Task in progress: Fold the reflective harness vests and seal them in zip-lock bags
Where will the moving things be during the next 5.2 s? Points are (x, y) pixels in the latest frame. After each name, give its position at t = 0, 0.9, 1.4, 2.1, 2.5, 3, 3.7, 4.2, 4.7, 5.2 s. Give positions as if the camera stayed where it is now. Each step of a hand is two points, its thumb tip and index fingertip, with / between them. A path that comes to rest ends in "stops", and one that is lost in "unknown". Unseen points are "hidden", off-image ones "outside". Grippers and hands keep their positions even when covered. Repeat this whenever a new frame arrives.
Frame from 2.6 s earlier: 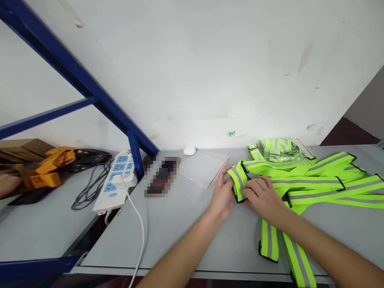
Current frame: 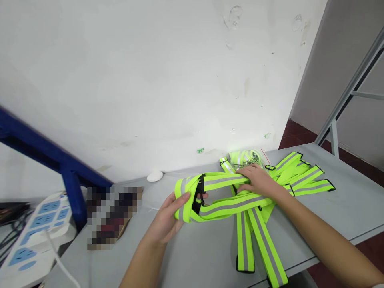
neon yellow reflective harness vest: (219, 196) (235, 195) (228, 205) (185, 228) (198, 220) (209, 235) (208, 227) (220, 217) (223, 228) (220, 195)
left hand: (191, 193)/(197, 188) (198, 183)/(202, 178) (197, 192)/(201, 186) (151, 252)/(157, 239) (185, 259)/(185, 250) (192, 271)/(206, 257) (208, 244)/(207, 238) (221, 238)/(219, 214) (218, 257)/(242, 236) (243, 206)/(243, 189)
right hand: (238, 188)/(235, 171) (278, 204)/(271, 178) (292, 203)/(274, 194) (222, 167)/(218, 166) (212, 281)/(175, 270) unknown

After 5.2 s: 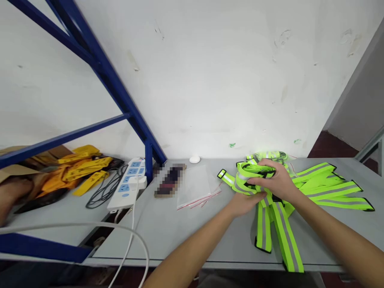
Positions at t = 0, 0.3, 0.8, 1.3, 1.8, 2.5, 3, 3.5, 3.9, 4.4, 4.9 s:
neon yellow reflective harness vest: (248, 178) (250, 192) (242, 204) (244, 195) (249, 186) (250, 187) (251, 195) (247, 198) (250, 193) (255, 181) (252, 183)
left hand: (265, 192)/(267, 180) (247, 185)/(252, 180) (230, 175)/(240, 165) (239, 185)/(245, 175) (259, 199)/(256, 181) (261, 196)/(265, 191) (247, 182)/(255, 181) (230, 172)/(230, 166) (242, 171)/(247, 172) (257, 185)/(256, 177) (264, 187)/(267, 181)
right hand: (248, 180)/(255, 176) (253, 202)/(257, 196) (243, 229)/(251, 221) (246, 204)/(253, 203) (257, 189)/(261, 182) (255, 187)/(258, 186) (252, 196)/(260, 198) (249, 214)/(251, 207) (251, 195)/(255, 191) (264, 179)/(266, 181) (260, 181)/(259, 181)

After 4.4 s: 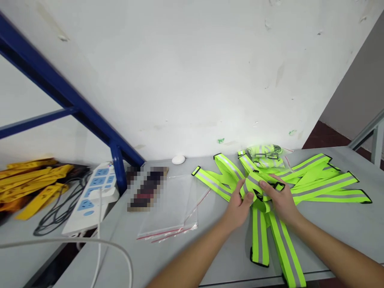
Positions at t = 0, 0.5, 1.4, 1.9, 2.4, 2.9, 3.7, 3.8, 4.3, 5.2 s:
neon yellow reflective harness vest: (249, 184) (246, 187) (243, 184) (241, 185) (250, 203) (247, 208) (244, 209) (241, 214) (235, 199) (241, 190)
left hand: (252, 190)/(251, 178) (260, 192)/(263, 183) (258, 187)/(259, 180) (257, 189)/(259, 186) (261, 216)/(264, 198) (260, 205)/(265, 202) (224, 173)/(235, 168) (216, 172)/(226, 162) (238, 199)/(248, 192) (253, 214)/(249, 211)
right hand: (259, 182)/(262, 181) (255, 185)/(253, 183) (259, 183)/(260, 176) (251, 199)/(248, 174) (261, 202)/(243, 190) (250, 240)/(243, 193) (248, 242)/(246, 206) (246, 249)/(243, 214) (238, 232)/(239, 216) (253, 211)/(251, 182)

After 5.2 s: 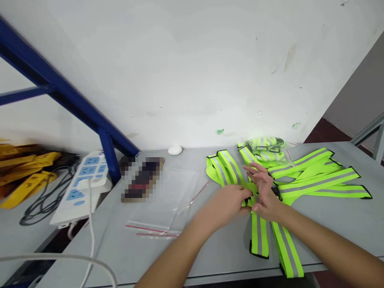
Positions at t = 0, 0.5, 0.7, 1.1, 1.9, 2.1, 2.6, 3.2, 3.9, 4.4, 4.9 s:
neon yellow reflective harness vest: (241, 184) (242, 200) (240, 203) (241, 197) (252, 183) (259, 180) (245, 208) (238, 201) (251, 181) (238, 204) (257, 189)
left hand: (252, 208)/(248, 205) (252, 198)/(252, 197) (253, 194)/(252, 189) (243, 178)/(246, 177) (262, 206)/(248, 158) (258, 204)/(253, 169) (235, 173)/(240, 169) (220, 157)/(222, 165) (239, 168)/(240, 166) (249, 173)/(244, 171) (255, 198)/(266, 197)
right hand: (254, 207)/(253, 177) (240, 219)/(243, 183) (240, 214)/(240, 187) (259, 189)/(240, 185) (261, 184)/(254, 174) (270, 180)/(264, 170) (261, 214)/(243, 207) (254, 202)/(242, 191) (262, 186)/(257, 172) (251, 215)/(234, 205) (256, 193)/(256, 190)

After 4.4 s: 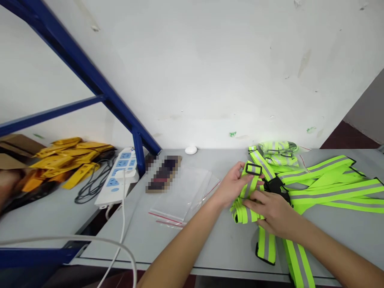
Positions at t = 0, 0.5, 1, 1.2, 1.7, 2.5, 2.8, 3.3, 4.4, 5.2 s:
neon yellow reflective harness vest: (247, 204) (266, 191) (263, 183) (260, 185) (255, 172) (242, 167) (238, 165) (261, 191) (255, 184) (260, 181)
left hand: (258, 174)/(253, 172) (264, 199)/(275, 199) (268, 193)/(258, 191) (268, 198)/(257, 169) (250, 165)/(245, 164) unknown
right hand: (260, 217)/(243, 205) (265, 195)/(265, 192) (266, 189)/(268, 187) (264, 192)/(266, 191) (261, 190)/(261, 167) (265, 188)/(257, 178) (249, 196)/(253, 174) (273, 176)/(260, 175) (274, 186)/(256, 173) (281, 179)/(276, 161)

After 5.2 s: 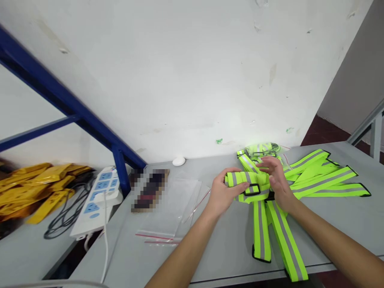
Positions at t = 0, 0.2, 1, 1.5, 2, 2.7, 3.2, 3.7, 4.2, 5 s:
neon yellow reflective harness vest: (247, 184) (247, 182) (250, 188) (249, 188) (254, 184) (249, 183) (249, 185) (252, 186) (264, 174) (253, 185)
clear zip-lock bag with red strip: (185, 202) (185, 202) (185, 202) (185, 202) (203, 179) (200, 176) (202, 179) (202, 179) (202, 179) (213, 179)
clear zip-lock bag with red strip: (167, 210) (167, 210) (167, 210) (165, 235) (194, 200) stops
left hand: (250, 183)/(242, 172) (251, 185)/(242, 172) (255, 206)/(249, 172) (197, 208)/(199, 198) (206, 173)/(210, 169) (220, 183)/(219, 176) (247, 196)/(240, 183) (249, 196)/(244, 178) (212, 192)/(211, 181) (223, 183)/(226, 183)
right hand: (265, 179)/(260, 163) (252, 189)/(251, 166) (247, 197)/(251, 195) (249, 196)/(250, 185) (255, 191)/(252, 178) (249, 190)/(246, 182) (249, 198)/(249, 191) (246, 195)/(248, 185) (258, 181)/(263, 178) (250, 190)/(253, 188)

